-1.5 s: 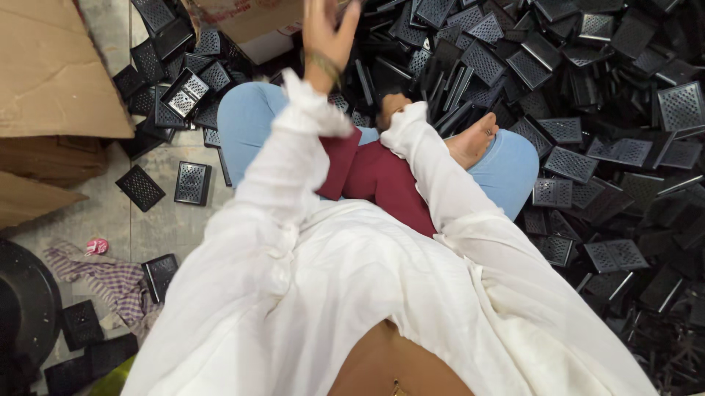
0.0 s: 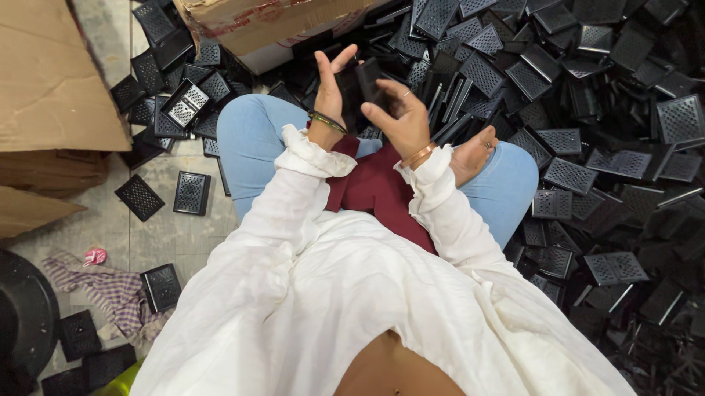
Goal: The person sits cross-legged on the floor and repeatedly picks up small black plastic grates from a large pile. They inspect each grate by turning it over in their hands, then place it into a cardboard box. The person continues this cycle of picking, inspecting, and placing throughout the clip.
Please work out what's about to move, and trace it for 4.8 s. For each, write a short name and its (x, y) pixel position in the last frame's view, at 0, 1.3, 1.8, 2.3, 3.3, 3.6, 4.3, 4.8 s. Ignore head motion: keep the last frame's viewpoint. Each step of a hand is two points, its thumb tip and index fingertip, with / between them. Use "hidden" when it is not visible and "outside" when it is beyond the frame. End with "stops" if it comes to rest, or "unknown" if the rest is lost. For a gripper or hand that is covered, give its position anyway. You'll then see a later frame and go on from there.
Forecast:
black perforated plastic case: (361, 92) (374, 78) (367, 35) hidden hidden hidden hidden hidden
black perforated plastic case: hidden hidden hidden hidden hidden (187, 80) (361, 100) (363, 100)
left hand: (318, 58)/(356, 49) (368, 77)/(371, 66) (365, 52)/(362, 42) (179, 37)/(168, 29) (243, 108)/(193, 108) (193, 56)/(164, 69) (347, 79)/(356, 70) (331, 73)/(361, 62)
right hand: (368, 110)/(377, 82) (399, 103)/(391, 91) (397, 94)/(396, 84) (361, 98)/(359, 59) (397, 147)/(389, 119) (390, 129)/(394, 104) (364, 113)/(375, 92) (360, 126)/(370, 97)

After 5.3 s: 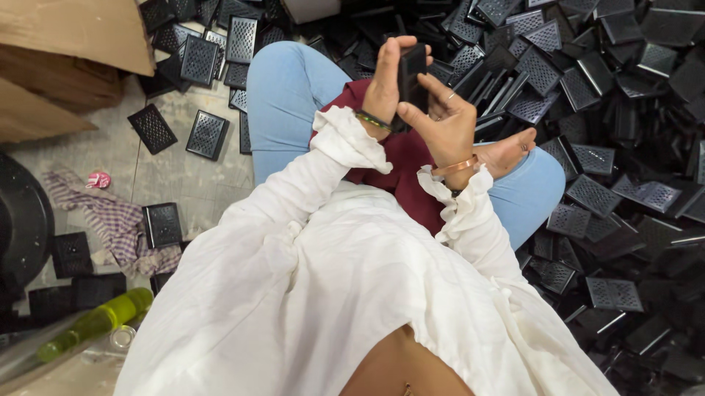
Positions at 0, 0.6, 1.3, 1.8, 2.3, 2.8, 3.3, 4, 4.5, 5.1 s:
black perforated plastic case: (411, 75) (392, 73) hidden hidden hidden hidden hidden hidden hidden hidden
black perforated plastic case: hidden hidden hidden hidden hidden hidden hidden (472, 67) (451, 67) (409, 71)
left hand: (387, 49)/(413, 44) (371, 26)/(405, 28) (403, 46)/(402, 15) (388, 123)/(394, 91) (427, 65)/outside (387, 128)/(383, 110) (396, 85)/(408, 72) (331, 92)/(337, 91) (376, 102)/(372, 90) (405, 32)/(407, 32)
right hand: (402, 107)/(419, 75) (418, 93)/(407, 79) (454, 79)/(463, 58) (435, 119)/(447, 84) (448, 67)/(464, 28) (417, 126)/(437, 101) (450, 79)/(466, 70) (471, 69)/(484, 56) (455, 74)/(463, 73) (429, 84)/(437, 61)

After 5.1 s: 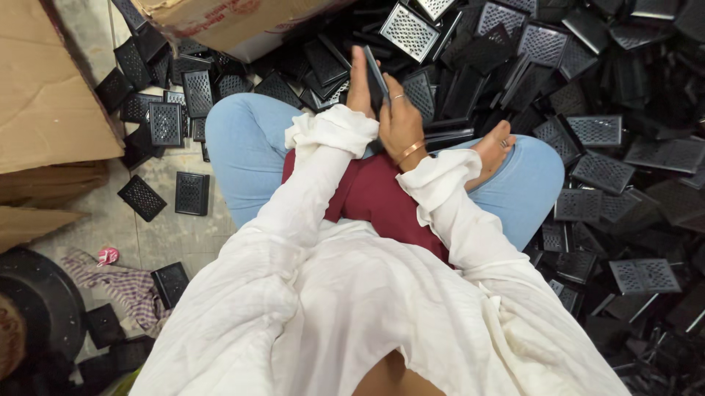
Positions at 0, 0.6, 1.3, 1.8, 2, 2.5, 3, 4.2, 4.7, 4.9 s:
black perforated plastic case: (376, 79) (390, 74) (385, 79) (373, 76) (386, 69) (392, 93) hidden hidden hidden hidden
left hand: (360, 42)/(366, 36) (358, 32)/(400, 39) (364, 34)/(396, 33) (365, 28)/(374, 20) (382, 32)/(396, 42) (390, 104)/(391, 82) outside (385, 108)/(343, 54) (379, 133)/(332, 82) (380, 128)/(334, 76)
right hand: (399, 90)/(401, 64) (378, 88)/(394, 65) (372, 92)/(384, 63) (389, 84)/(387, 68) (402, 79)/(400, 72) (414, 48)/(411, 36) outside outside outside outside

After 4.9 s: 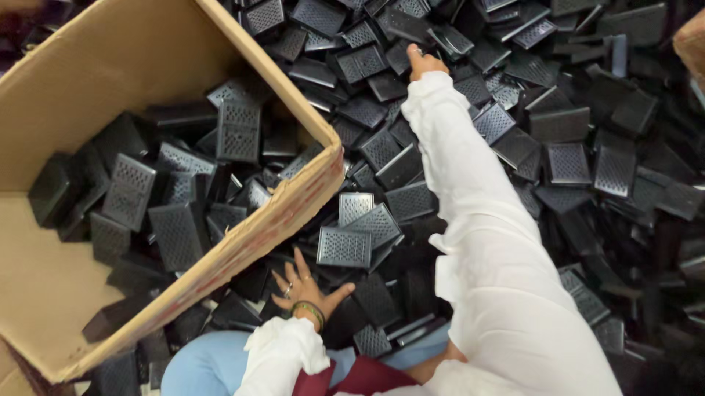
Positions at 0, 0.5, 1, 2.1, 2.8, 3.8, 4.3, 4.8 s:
black plastic grate: hidden hidden hidden hidden hidden hidden (373, 22) (415, 166)
left hand: (353, 290)/(295, 250) (341, 278)/(302, 232) (353, 274)/(317, 228) (348, 261)/(314, 233) (347, 259)/(314, 231) (337, 257)/(312, 235) (335, 265)/(307, 241) (335, 244)/(314, 224)
right hand: (411, 66)/(406, 42) (403, 183)/(395, 152) (369, 93)/(354, 61) (310, 28)/(334, 21) (325, 57)/(345, 53) (362, 32)/outside (388, 58)/(388, 12) (413, 190)/(409, 147)

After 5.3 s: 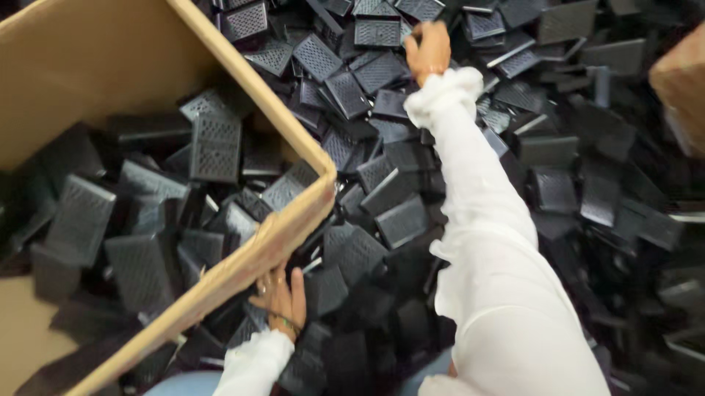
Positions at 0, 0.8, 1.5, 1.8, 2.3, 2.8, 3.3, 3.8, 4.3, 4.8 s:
black plastic grate: hidden hidden hidden hidden (431, 66) (441, 159) (322, 324) (336, 328) stops
black plastic grate: hidden hidden hidden hidden hidden hidden (453, 195) (436, 170) outside outside
left hand: (298, 273)/(282, 254) (301, 264)/(286, 246) (292, 277)/(279, 259) (288, 288)/(275, 272) (292, 280)/(276, 261) (298, 242)/(292, 226) (266, 231)/(274, 210) (282, 239)/(278, 213) stops
right hand: (398, 38)/(411, 27) (451, 145)/(454, 145) (436, 81)/(442, 26) (420, 77)/(424, 36) (422, 89)/(434, 51) (427, 197)/(436, 156) (353, 371)/(325, 326) (425, 192)/(438, 151) (456, 192)/(483, 164) (464, 219)/(468, 200)

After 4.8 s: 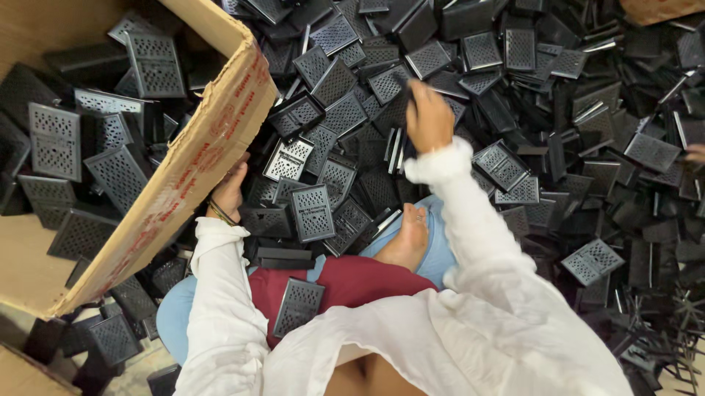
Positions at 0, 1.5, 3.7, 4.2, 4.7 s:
left hand: (248, 154)/(243, 138) (210, 201)/(194, 200) (430, 265)/(415, 239) (429, 262)/(414, 236) (428, 258)/(415, 232)
right hand: (407, 97)/(406, 77) outside unknown

